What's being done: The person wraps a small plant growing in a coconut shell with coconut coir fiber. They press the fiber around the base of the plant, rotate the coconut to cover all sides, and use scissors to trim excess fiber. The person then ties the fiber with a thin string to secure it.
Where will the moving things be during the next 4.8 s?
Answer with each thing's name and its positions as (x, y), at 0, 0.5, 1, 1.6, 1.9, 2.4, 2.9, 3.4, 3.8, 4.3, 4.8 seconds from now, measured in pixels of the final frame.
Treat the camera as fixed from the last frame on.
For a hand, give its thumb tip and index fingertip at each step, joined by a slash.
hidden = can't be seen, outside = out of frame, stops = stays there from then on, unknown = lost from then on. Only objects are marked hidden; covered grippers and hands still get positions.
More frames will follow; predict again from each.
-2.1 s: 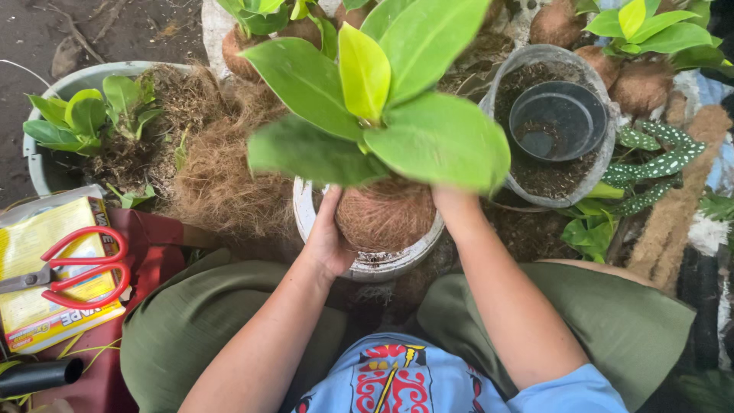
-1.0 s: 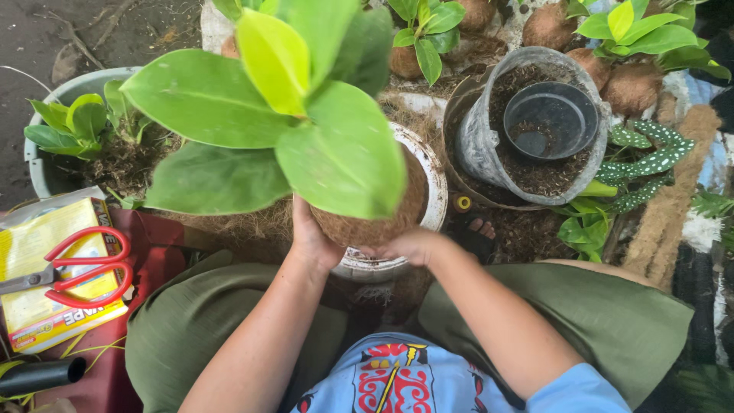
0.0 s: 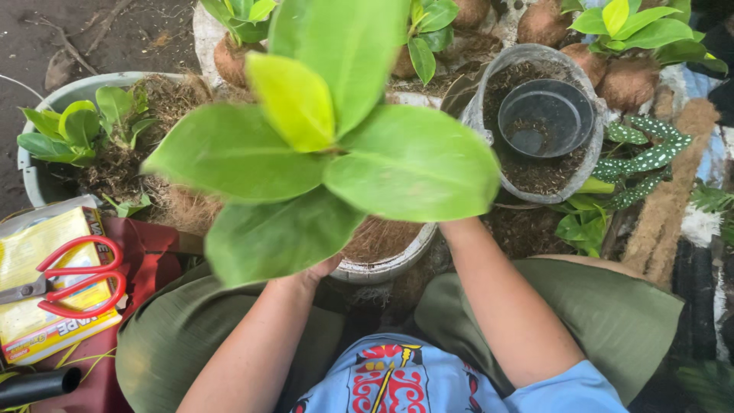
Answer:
leafy plant with coir-wrapped ball: (373, 216) (345, 181) (360, 199) (364, 205) (366, 209) (333, 170) (356, 210) (367, 211) (348, 187) (349, 189) (359, 206)
left hand: (306, 189)/(339, 179) (298, 183)/(320, 169) (296, 181)/(336, 171) (294, 179)/(338, 167) (314, 184)/(345, 176) (266, 172)/(310, 153) (306, 175)/(344, 166) (317, 179)/(348, 170) (295, 175)/(322, 159) (285, 176)/(325, 162) (314, 178)/(346, 170)
right hand: (400, 146)/(392, 142) (357, 231)/(357, 242) (389, 188)/(383, 194) (408, 149)/(399, 151) (399, 160)/(392, 151) (349, 232)/(351, 255) (400, 164)/(388, 155) (407, 134)/(409, 113) (355, 227)/(353, 237) (349, 231)/(351, 242) (394, 147)/(388, 151)

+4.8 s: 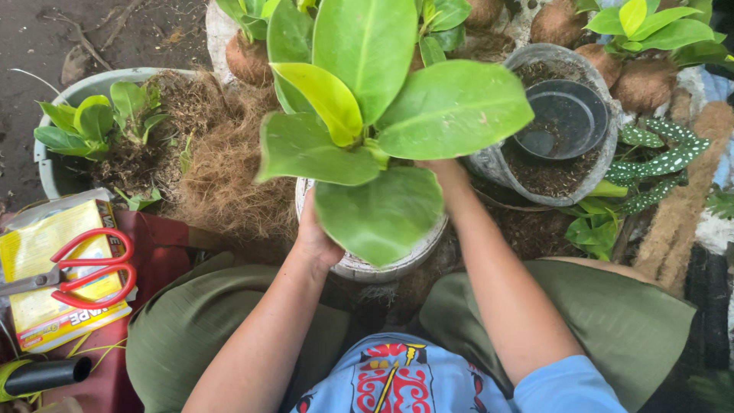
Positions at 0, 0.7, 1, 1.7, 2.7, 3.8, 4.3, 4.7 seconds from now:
leafy plant with coir-wrapped ball: (369, 204) (351, 179) (359, 190) (359, 195) (369, 202) (366, 196) (371, 202) (381, 208)
left hand: (324, 175)/(357, 168) (296, 173)/(324, 154) (291, 172)/(331, 155) (310, 175)/(339, 161) (323, 175)/(346, 163) (304, 175)/(340, 161) (319, 178)/(346, 167) (325, 192)/(358, 177)
right hand: (404, 145)/(399, 149) (351, 236)/(350, 259) (359, 221)/(355, 227) (383, 191)/(379, 203) (405, 159)/(396, 157) (367, 214)/(364, 221) (418, 146)/(404, 149) (432, 132)/(418, 130)

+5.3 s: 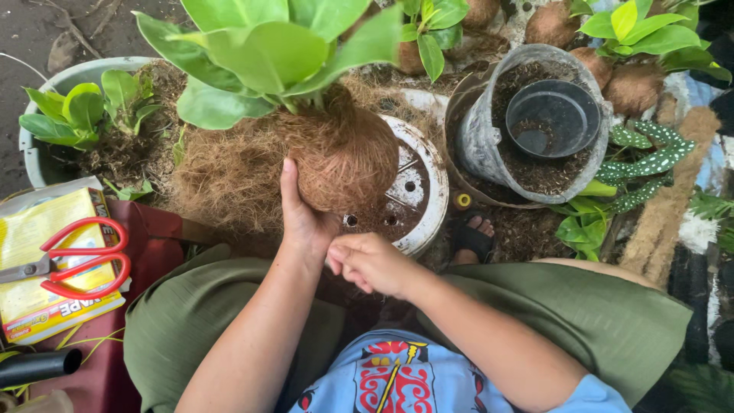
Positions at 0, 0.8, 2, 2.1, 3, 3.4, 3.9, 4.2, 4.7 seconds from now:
leafy plant with coir-wrapped ball: (343, 156) (368, 179) (352, 171) (356, 177) (367, 196) (377, 195) (339, 154) (367, 182) (377, 194)
left hand: (283, 160)/(318, 142) (318, 171)/(334, 153) (294, 167)/(327, 151) (295, 170)/(331, 154) (315, 173)/(337, 162) (333, 184)/(350, 174) (292, 159)/(310, 138) (304, 169)/(337, 155) (331, 181)/(347, 172)
right hand: (340, 250)/(341, 266) (427, 138)/(421, 125) (357, 230)/(364, 254) (355, 232)/(360, 256) (423, 137)/(418, 129) (423, 137)/(416, 137) (356, 228)/(359, 246) (394, 188)/(388, 182) (427, 145)/(418, 151)

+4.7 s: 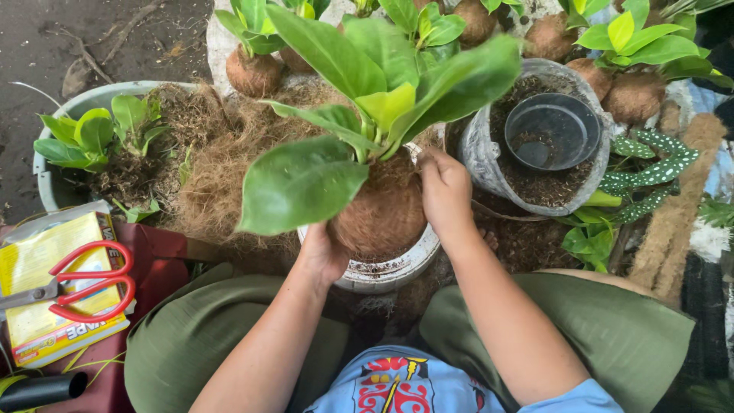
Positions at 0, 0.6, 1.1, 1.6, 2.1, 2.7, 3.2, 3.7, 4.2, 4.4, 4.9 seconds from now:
leafy plant with coir-wrapped ball: (377, 208) (370, 183) (381, 205) (381, 203) (376, 201) (374, 208) (366, 186) (377, 204) (385, 210) (374, 206) (376, 176)
left hand: (332, 197)/(348, 187) (326, 185)/(332, 169) (335, 193)/(347, 182) (346, 195)/(340, 177) (324, 190)/(345, 181) (348, 205)/(352, 191) (338, 191)/(340, 177) (330, 195)/(339, 178) (357, 195)/(349, 180) (349, 192)/(342, 170) (327, 178)/(347, 157)
right hand: (425, 160)/(417, 166) (385, 219)/(378, 235) (411, 192)/(402, 192) (392, 220)/(379, 224) (385, 230)/(377, 235) (418, 169)/(414, 187) (368, 245)/(360, 253) (411, 190)/(398, 192) (426, 162)/(427, 168) (394, 198)/(394, 197) (380, 227)/(374, 241)

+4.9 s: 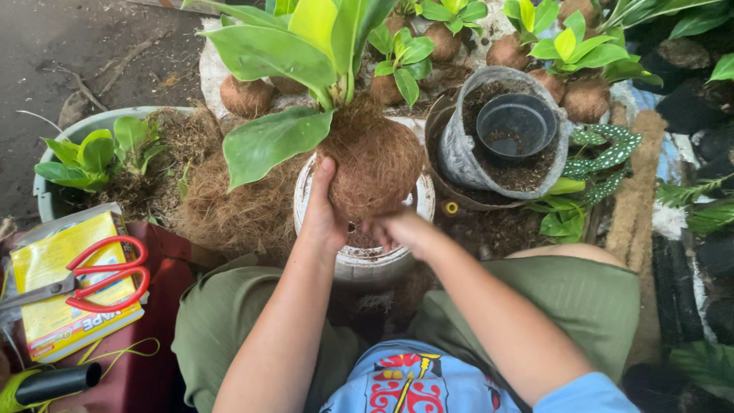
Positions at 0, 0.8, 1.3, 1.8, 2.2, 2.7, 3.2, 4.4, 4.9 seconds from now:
leafy plant with coir-wrapped ball: (369, 163) (361, 157) (377, 178) (364, 165) (371, 172) (366, 176) (364, 190) (362, 191) (364, 183)
left hand: (327, 164)/(341, 150) (325, 162)/(330, 150) (337, 170)/(335, 161) (337, 161)/(334, 150) (330, 165)/(332, 157) (338, 169)/(336, 157) (314, 168)/(352, 168) (324, 159)/(344, 150) (317, 169)/(336, 157)
right hand: (373, 215)/(368, 228) (347, 233)/(348, 251) (400, 142)/(390, 151) (349, 219)/(345, 232) (368, 210)/(357, 203) (405, 145)/(403, 156) (400, 134)/(405, 147) (402, 141)/(393, 147) (399, 147)/(392, 144)

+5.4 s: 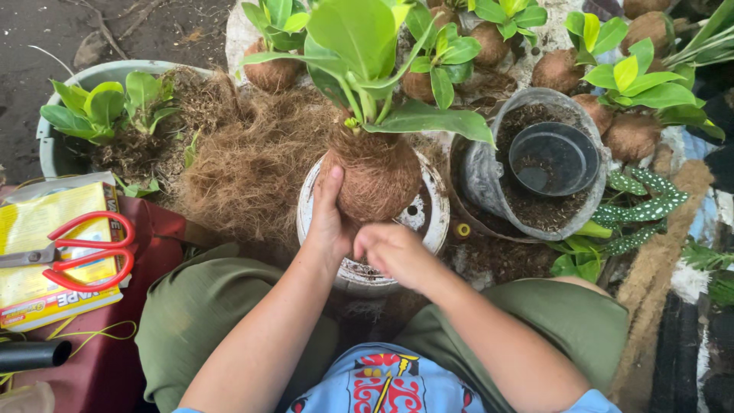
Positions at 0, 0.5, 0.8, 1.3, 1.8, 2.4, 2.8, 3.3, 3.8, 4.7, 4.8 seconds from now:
leafy plant with coir-wrapped ball: (372, 172) (386, 197) (381, 187) (386, 204) (367, 173) (379, 194) (369, 181) (379, 188) (397, 198) (376, 180) (380, 185)
left hand: (337, 168)/(341, 159) (347, 174)/(362, 155) (348, 175)/(339, 163) (351, 176)/(349, 163) (310, 153)/(343, 147) (334, 162)/(359, 161) (323, 162)/(342, 153) (328, 163)/(356, 158) (346, 174)/(360, 165) (321, 161)/(351, 151) (329, 164)/(352, 156)
right hand: (366, 240)/(362, 255) (424, 173)/(418, 169) (438, 151)/(433, 147) (439, 149)/(437, 134) (364, 229)/(364, 238) (426, 143)/(423, 142) (384, 217)/(379, 225) (392, 191)/(386, 184) (453, 145)/(432, 136) (366, 222)/(363, 231) (376, 213)/(373, 212)

